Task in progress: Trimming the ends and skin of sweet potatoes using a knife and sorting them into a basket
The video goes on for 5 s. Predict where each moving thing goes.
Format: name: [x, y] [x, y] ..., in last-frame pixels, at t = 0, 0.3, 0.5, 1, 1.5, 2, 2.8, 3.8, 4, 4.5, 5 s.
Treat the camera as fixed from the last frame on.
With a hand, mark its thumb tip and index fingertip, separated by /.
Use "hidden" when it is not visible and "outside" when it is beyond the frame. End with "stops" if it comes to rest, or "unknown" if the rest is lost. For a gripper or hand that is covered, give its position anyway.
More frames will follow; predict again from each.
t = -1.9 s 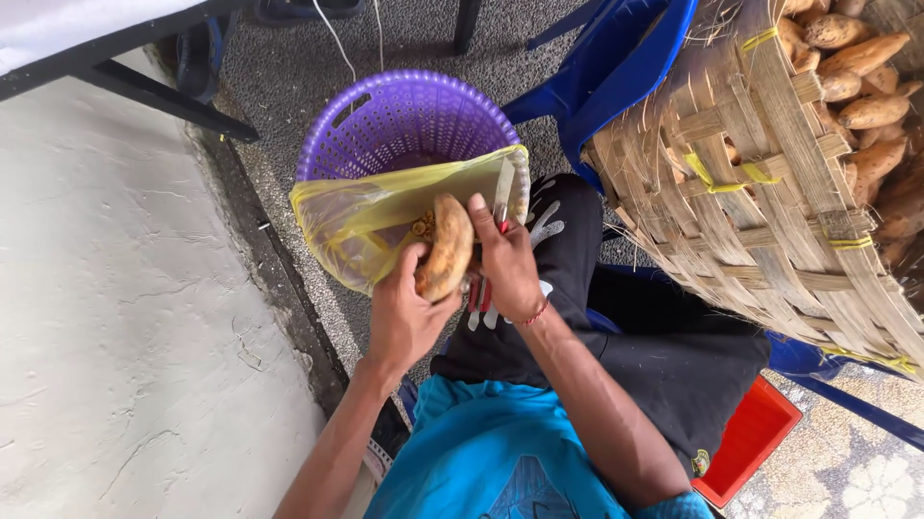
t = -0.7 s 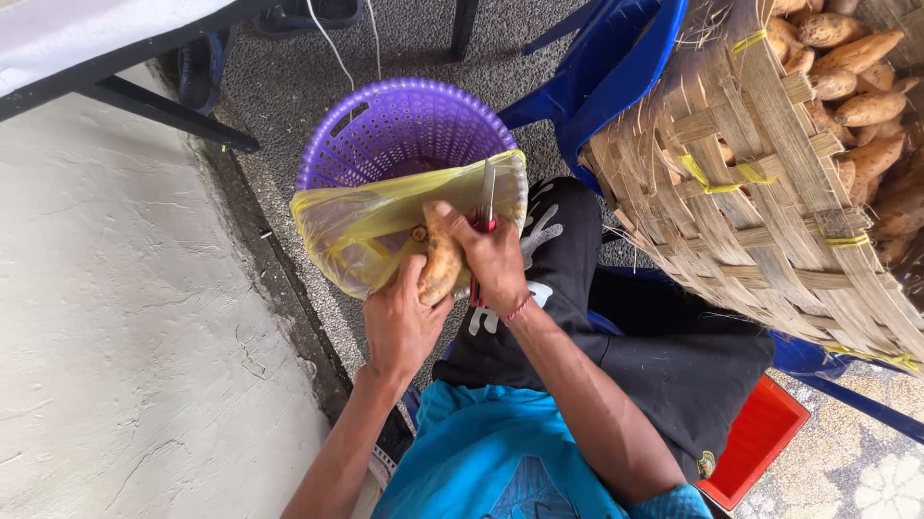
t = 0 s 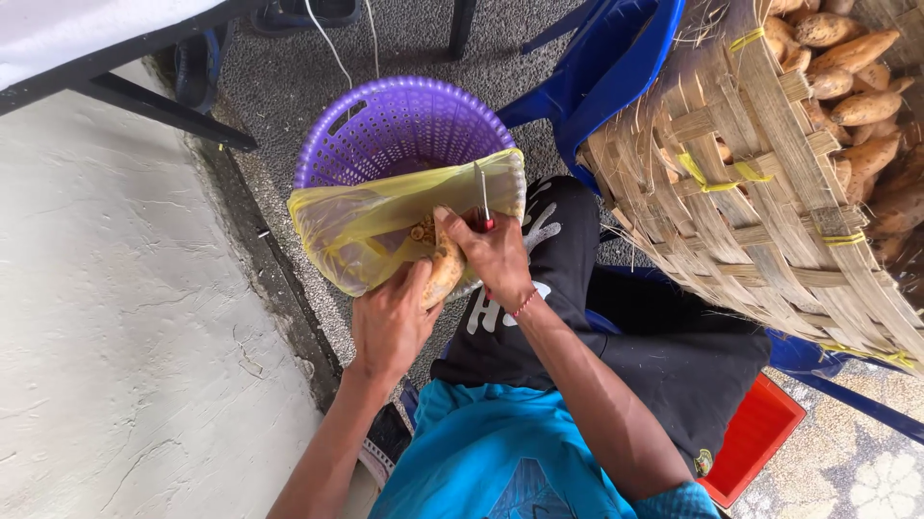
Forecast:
long curved sweet potato: [446, 264] [442, 273] [443, 242] [462, 272] [438, 270] [444, 291] [453, 289] [433, 293] [414, 291] [449, 288] [424, 279]
red-handled utility knife: [485, 225] [473, 223] [467, 246] [481, 209] [492, 219] [476, 230] [475, 234] [460, 237] [456, 263] [474, 215] [467, 243]
left hand: [440, 298]/[434, 273] [429, 301]/[427, 270] [428, 300]/[417, 266] [449, 306]/[441, 284] [410, 261]/[462, 305] [438, 258]/[442, 254] [459, 272]/[470, 267] [428, 259]/[457, 280] [418, 257]/[445, 273] [456, 264]/[471, 268] [427, 252]/[453, 264]
right hand: [441, 212]/[448, 232] [435, 215]/[451, 230] [431, 249]/[449, 217] [445, 204]/[456, 222] [462, 177]/[458, 222] [453, 210]/[466, 243] [445, 222]/[464, 239] [419, 217]/[438, 239] [411, 264]/[415, 216] [440, 189]/[458, 226] [421, 254]/[432, 241]

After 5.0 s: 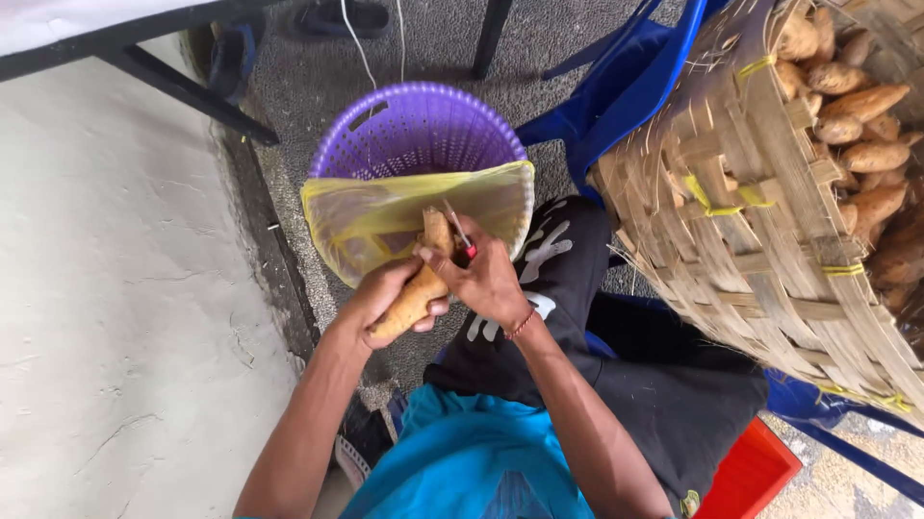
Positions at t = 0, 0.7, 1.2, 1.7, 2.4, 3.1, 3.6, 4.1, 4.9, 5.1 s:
long curved sweet potato: [424, 283] [425, 281] [448, 297] [421, 296] [417, 282] [422, 293] [419, 285] [430, 304] [418, 303] [411, 323]
red-handled utility knife: [471, 251] [459, 251] [471, 234] [467, 258] [456, 257] [477, 247] [474, 264] [480, 251] [528, 254] [520, 253]
left hand: [431, 256]/[455, 271] [452, 308]/[450, 274] [471, 311]/[467, 271] [414, 256]/[445, 297] [446, 282]/[419, 240] [417, 254]/[440, 266] [407, 250]/[404, 251] [422, 264]/[455, 286] [430, 279]/[431, 253] [440, 277]/[429, 265]
right hand: [424, 256]/[436, 245] [413, 248]/[437, 228] [434, 207]/[460, 245] [416, 251]/[426, 235] [408, 253]/[431, 230] [431, 233]/[421, 222] [439, 231]/[441, 228] [421, 243]/[415, 227] [496, 226]/[491, 262] [489, 227]/[493, 270]

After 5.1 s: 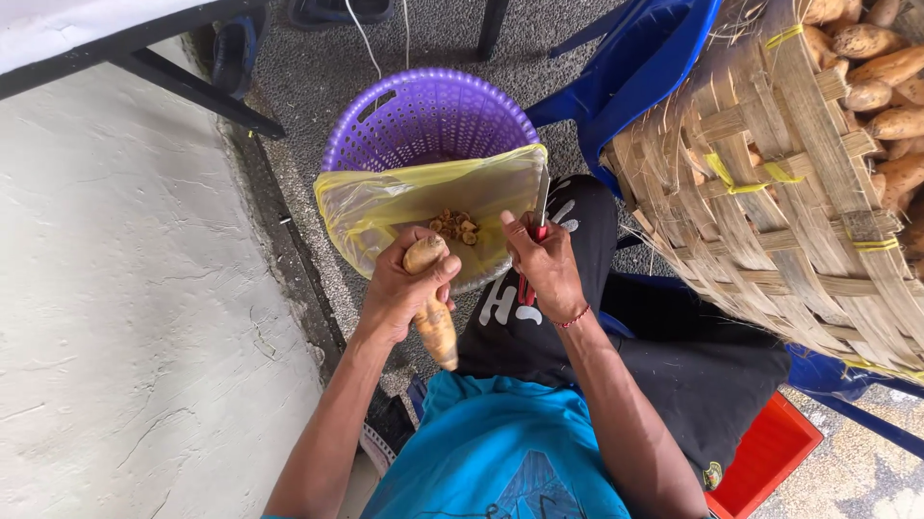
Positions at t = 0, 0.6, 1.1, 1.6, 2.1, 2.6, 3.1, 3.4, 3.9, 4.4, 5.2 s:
long curved sweet potato: [432, 308] [434, 303] [435, 298] [437, 302] [436, 309] [435, 308] [436, 311] [437, 312] [439, 316] [439, 332] [444, 326]
red-handled utility knife: [537, 235] [551, 232] [501, 265] [505, 268] [501, 271] [545, 251] [498, 274] [498, 274] [500, 273] [527, 262] [496, 279]
left hand: [459, 262]/[447, 251] [436, 243]/[452, 249] [496, 283]/[451, 250] [491, 273]/[450, 259] [490, 284]/[445, 277] [486, 292]/[442, 279] [489, 292]/[445, 272] [490, 289]/[449, 272] [486, 280]/[449, 277] [493, 307]/[454, 295] [496, 302]/[463, 282]
right hand: [505, 209]/[510, 253] [527, 199]/[532, 247] [464, 264]/[490, 266] [469, 269]/[491, 266] [469, 276]/[491, 274] [526, 257]/[537, 260] [464, 285]/[490, 274] [462, 281]/[488, 273] [473, 278]/[491, 272] [505, 269]/[516, 264] [464, 289]/[493, 281]

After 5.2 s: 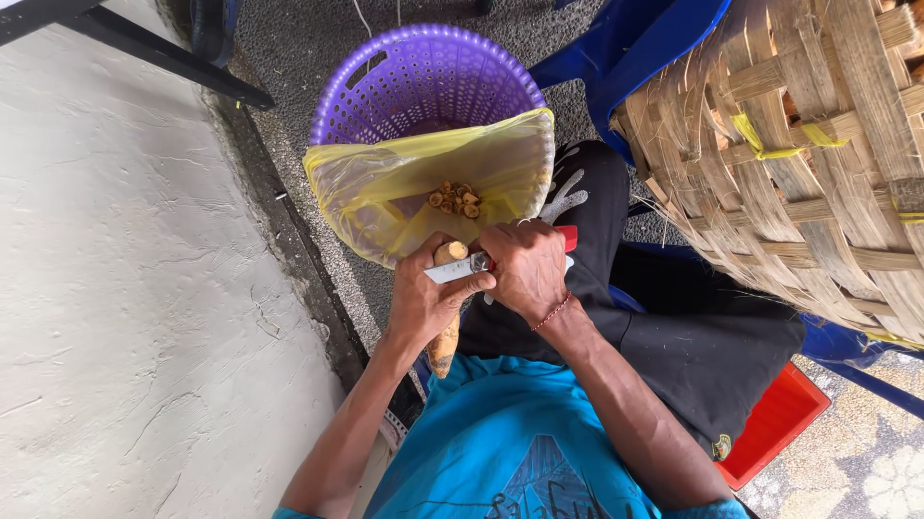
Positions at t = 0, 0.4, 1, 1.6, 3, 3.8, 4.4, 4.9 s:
long curved sweet potato: [446, 307] [449, 311] [444, 301] [445, 301] [457, 316] [458, 300] [456, 274] [453, 273]
red-handled utility knife: [500, 257] [505, 251] [505, 252] [502, 251] [544, 230] [551, 234] [536, 243] [525, 261]
left hand: [501, 281]/[465, 259] [498, 266]/[465, 265] [498, 274]/[461, 252] [499, 267]/[463, 253] [512, 296]/[471, 282] [430, 243]/[461, 244] [422, 232]/[436, 222] [417, 229]/[463, 231]
right hand: [466, 269]/[496, 258] [477, 248]/[499, 249] [461, 261]/[495, 254] [468, 256]/[498, 253] [522, 238]/[536, 239] [532, 228]/[547, 244] [517, 237]/[529, 262] [465, 266]/[469, 264]

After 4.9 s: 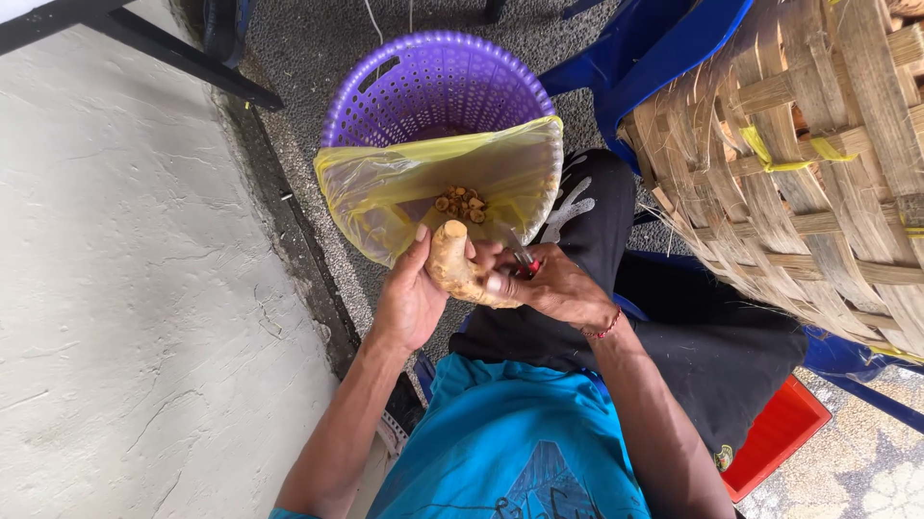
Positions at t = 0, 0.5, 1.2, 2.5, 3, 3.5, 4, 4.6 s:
long curved sweet potato: [461, 275] [465, 265] [464, 265] [462, 276] [480, 243] [453, 281] [450, 296] [451, 294]
red-handled utility knife: [533, 265] [560, 260] [535, 270] [546, 245] [539, 227] [504, 253] [551, 237] [531, 253]
left hand: [427, 232]/[472, 234] [498, 279]/[476, 247] [497, 279]/[479, 253] [495, 287]/[473, 266] [497, 297]/[494, 265] [455, 235]/[473, 223] [454, 246]/[471, 252] [471, 262]/[471, 259]
right hand: [473, 269]/[476, 268] [527, 236]/[545, 269] [516, 246]/[530, 272] [536, 248]/[547, 256] [491, 210]/[491, 203] [456, 248]/[457, 237] [510, 213]/[508, 244] [497, 235]/[518, 266]

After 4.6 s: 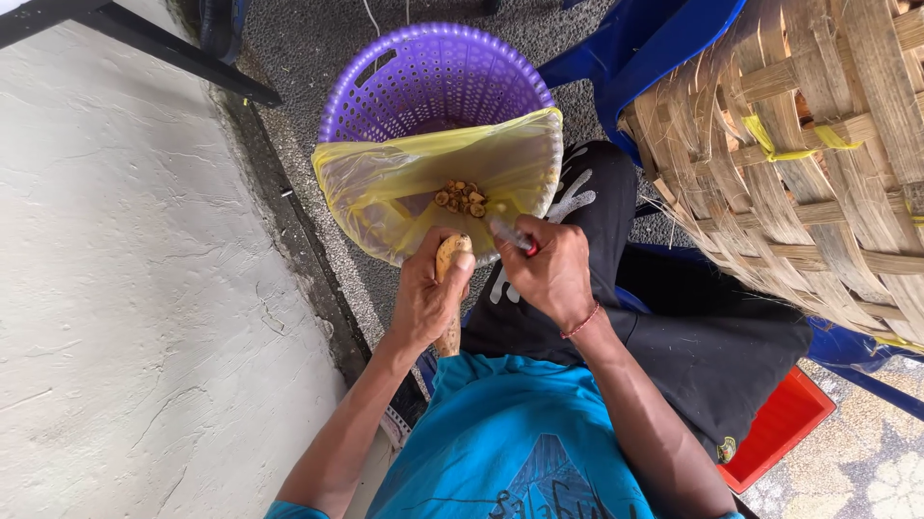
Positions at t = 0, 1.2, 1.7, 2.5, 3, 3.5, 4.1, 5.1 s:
long curved sweet potato: [450, 288] [444, 297] [450, 301] [446, 305] [453, 302] stops
red-handled utility knife: [530, 247] [549, 239] [504, 266] [545, 241] [507, 267] [504, 267] [544, 241] [506, 269]
left hand: [470, 256]/[470, 254] [489, 277]/[458, 280] [498, 284]/[461, 271] [495, 280]/[460, 282] [503, 283]/[463, 272] [499, 281]/[468, 270] [510, 290]/[468, 285] [503, 282]/[472, 269]
right hand: [496, 229]/[518, 259] [530, 247]/[542, 249] [472, 259]/[500, 268] [525, 242]/[535, 243] [475, 279]/[504, 265] [479, 263]/[506, 268] [520, 245]/[535, 246] [478, 274]/[509, 268]

